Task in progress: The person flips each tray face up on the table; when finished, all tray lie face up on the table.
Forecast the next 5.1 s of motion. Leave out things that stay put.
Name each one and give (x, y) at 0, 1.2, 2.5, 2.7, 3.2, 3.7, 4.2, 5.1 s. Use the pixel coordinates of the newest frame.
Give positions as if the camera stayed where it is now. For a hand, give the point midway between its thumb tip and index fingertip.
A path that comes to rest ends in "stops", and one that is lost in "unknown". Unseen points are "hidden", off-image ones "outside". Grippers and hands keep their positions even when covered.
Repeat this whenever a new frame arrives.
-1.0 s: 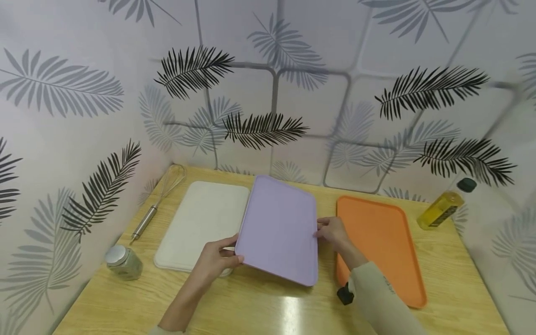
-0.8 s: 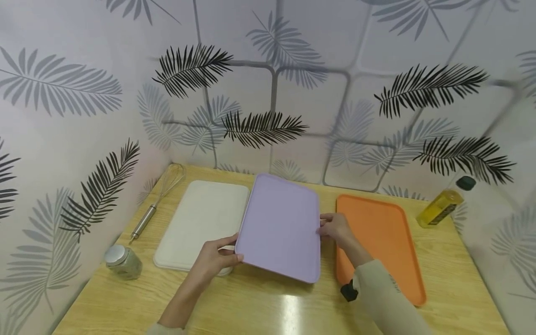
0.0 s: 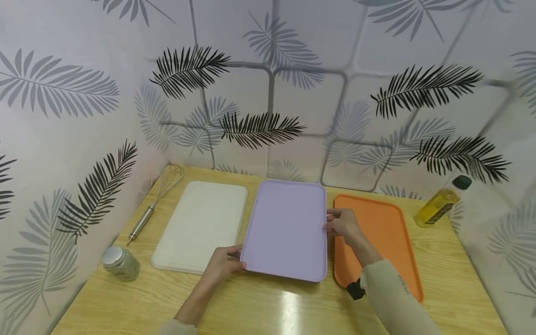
left hand: (248, 249) (251, 250) (252, 248) (252, 248) (243, 241) (211, 232) (192, 231) (186, 231)
right hand: (322, 215) (324, 220) (327, 224) (326, 224) (322, 212) (301, 208) (271, 211) (240, 212)

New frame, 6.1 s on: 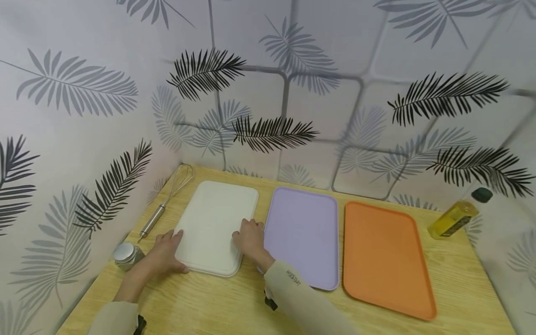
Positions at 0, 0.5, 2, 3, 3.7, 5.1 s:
white tray: (214, 227) (214, 227) (224, 222) (224, 212) (227, 203) (232, 211)
left hand: (194, 244) (194, 243) (200, 242) (205, 239) (213, 233) (222, 220)
right hand: (243, 227) (245, 218) (257, 209) (254, 190) (250, 178) (241, 168)

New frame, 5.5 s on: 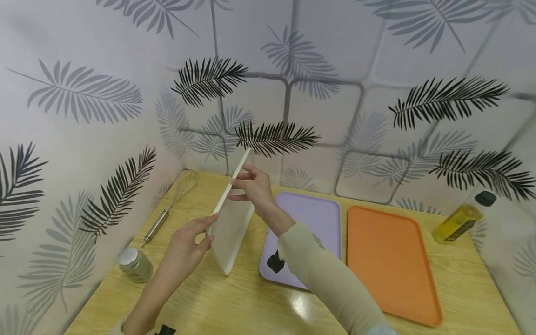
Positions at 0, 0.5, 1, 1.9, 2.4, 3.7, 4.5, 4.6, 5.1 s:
white tray: (232, 215) (232, 212) (230, 212) (223, 214) (221, 215) (225, 220) (223, 224) stops
left hand: (221, 222) (217, 223) (211, 222) (192, 222) (187, 224) (186, 235) (181, 238) stops
right hand: (243, 172) (259, 207) (256, 217) (257, 215) (255, 215) (265, 216) (261, 214) (260, 214) (257, 222)

